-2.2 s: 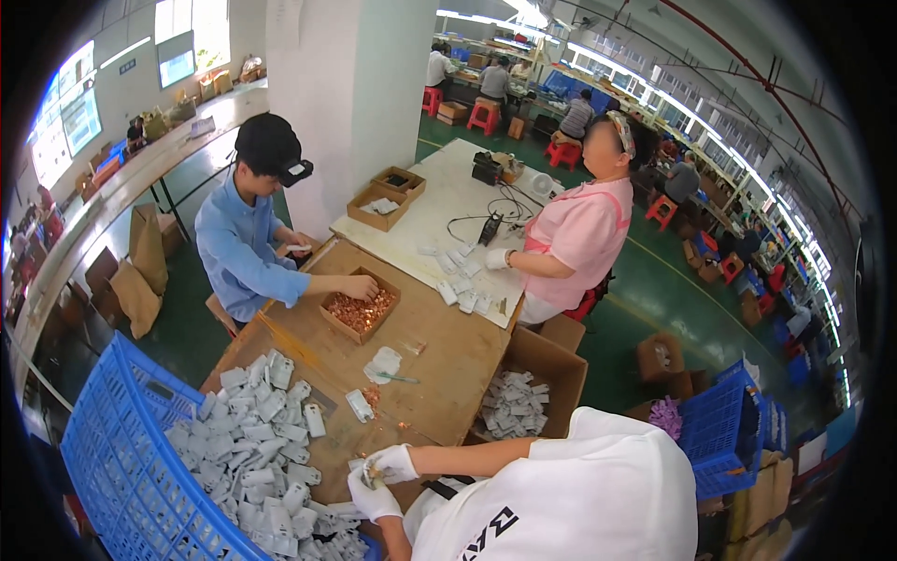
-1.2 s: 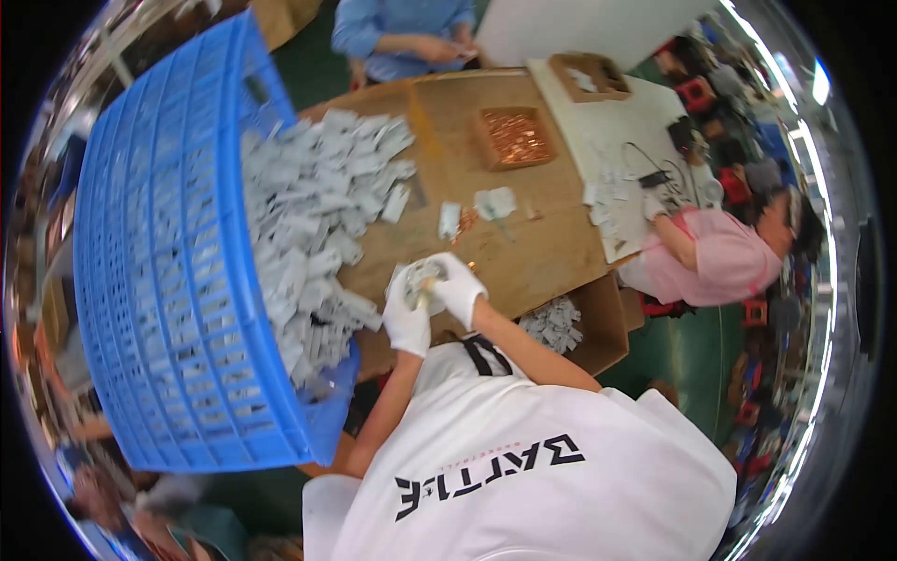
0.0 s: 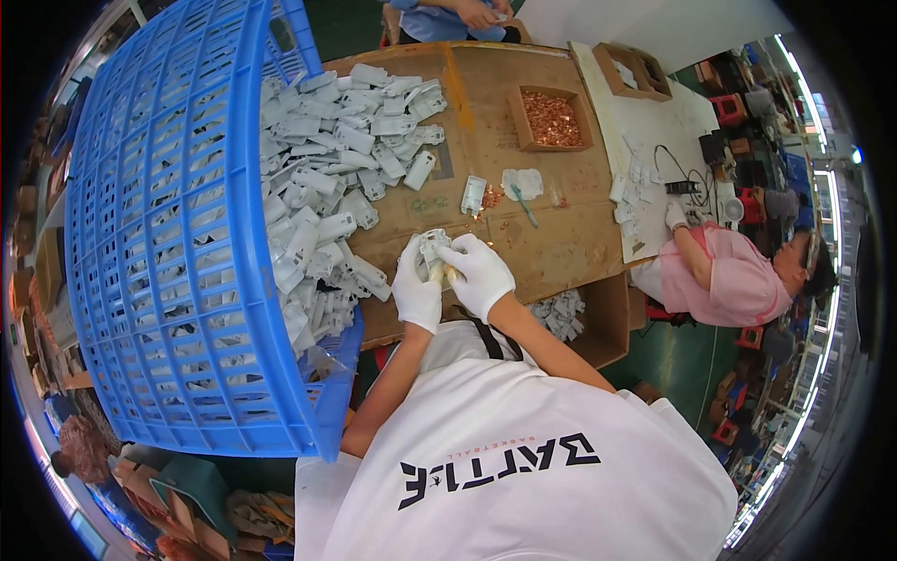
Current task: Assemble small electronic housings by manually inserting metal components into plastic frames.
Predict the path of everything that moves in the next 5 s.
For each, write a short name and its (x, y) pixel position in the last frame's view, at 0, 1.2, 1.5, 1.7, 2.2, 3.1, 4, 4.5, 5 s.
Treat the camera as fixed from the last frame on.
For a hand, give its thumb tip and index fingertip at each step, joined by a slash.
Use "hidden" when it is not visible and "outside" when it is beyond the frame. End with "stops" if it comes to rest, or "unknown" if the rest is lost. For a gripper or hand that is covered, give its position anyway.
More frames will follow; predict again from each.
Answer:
white plastic housing: (435, 252) (422, 291) (414, 301) (423, 298) (434, 296) (432, 298) (437, 294) (441, 301) (442, 313)
left hand: (439, 266)/(420, 238) (413, 293)/(410, 271) (409, 303)/(404, 278) (422, 301)/(412, 268) (429, 304)/(430, 272) (428, 304)/(425, 271) (435, 301)/(430, 279) (446, 311)/(439, 287) (441, 322)/(437, 303)
right hand: (451, 270)/(442, 257) (478, 229)/(476, 224) (492, 223)/(483, 216) (489, 236)/(480, 229) (489, 232)/(484, 227) (487, 233)/(484, 230) (440, 296)/(438, 290) (445, 301)/(446, 291) (446, 317)/(445, 307)

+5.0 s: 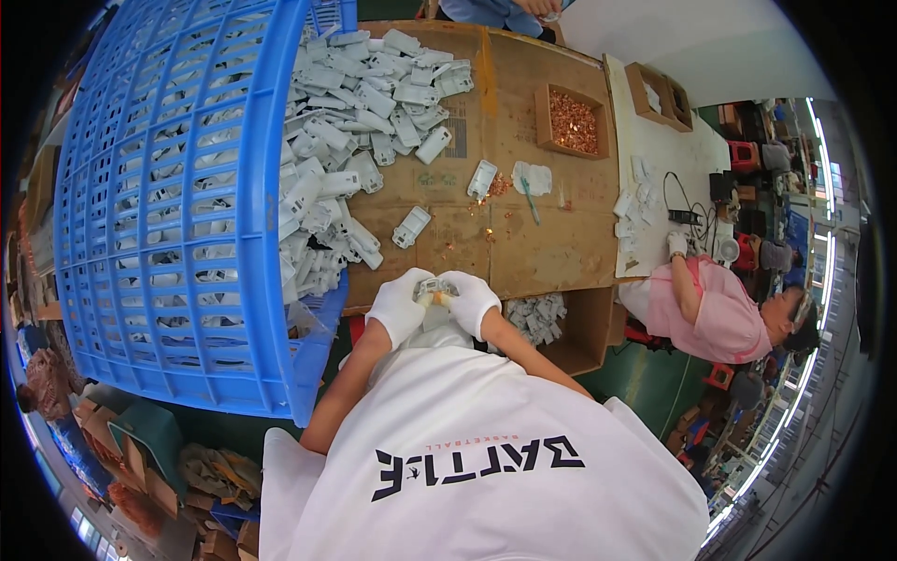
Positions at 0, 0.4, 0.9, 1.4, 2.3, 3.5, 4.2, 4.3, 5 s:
white plastic housing: (432, 290) (435, 291) (431, 293) (438, 284) (488, 301) (510, 304) (544, 252) (559, 229) hidden
left hand: (430, 299)/(429, 279) (423, 291)/(423, 283) (425, 291)/(428, 283) (433, 283)/(434, 275) (482, 299)/(483, 284) (513, 319)/(506, 285) (515, 255)/(504, 234) (473, 249)/(456, 228) (419, 248)/(404, 234)
right hand: (436, 295)/(436, 285) (434, 297)/(437, 290) (433, 294)/(440, 290) (441, 287)/(446, 279) (510, 322)/(509, 292) (520, 336)/(512, 304) (540, 266)/(539, 247) (559, 235)/(560, 228) (499, 207)/(496, 198)

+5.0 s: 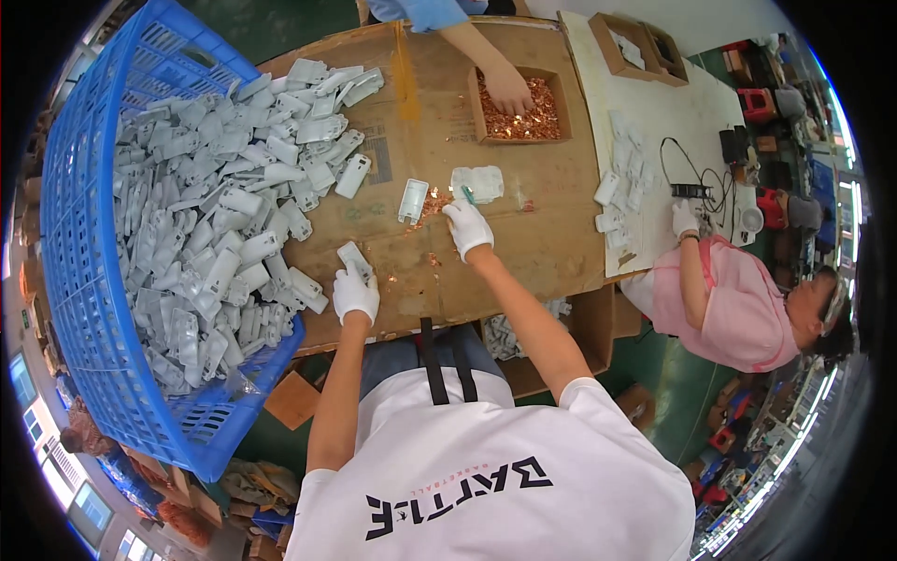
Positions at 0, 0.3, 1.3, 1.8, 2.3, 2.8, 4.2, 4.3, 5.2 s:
white plastic housing: (355, 262) (357, 268) (375, 395) (406, 429) (424, 448) (423, 444) hidden hidden hidden
white plastic housing: hidden hidden hidden hidden hidden hidden (325, 260) (327, 256) (384, 347)
left hand: (369, 279)/(352, 267) (354, 266)/(355, 250) (401, 385)/(382, 354) (426, 421)/(410, 391) (418, 416)/(417, 404) (418, 411)/(415, 398) (327, 269)/(321, 241) (326, 265)/(319, 243) (374, 319)/(383, 316)
right hand: (449, 220)/(444, 210) (453, 217)/(447, 212) (405, 378)/(398, 372) (419, 393)/(419, 377) (438, 413)/(434, 402) (440, 422)/(432, 401) (449, 217)/(454, 209) (449, 217)/(452, 210) (393, 346)/(388, 337)

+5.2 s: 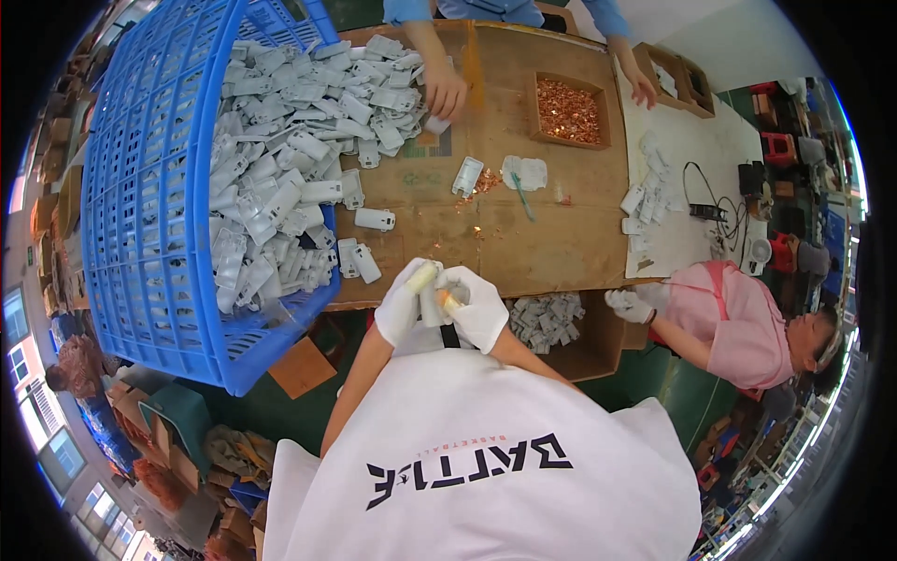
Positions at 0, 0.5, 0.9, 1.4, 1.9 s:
white plastic housing: (432, 296) (463, 310) (483, 302) (484, 315) (472, 333)
left hand: (428, 268)/(435, 268) (460, 316)/(447, 289) (481, 318)/(466, 308) (481, 333)/(465, 323) (463, 337)/(459, 320)
right hand: (442, 294)/(440, 285) (490, 304)/(487, 299) (494, 310)/(489, 302) (485, 315)/(485, 304) (476, 335)/(477, 320)

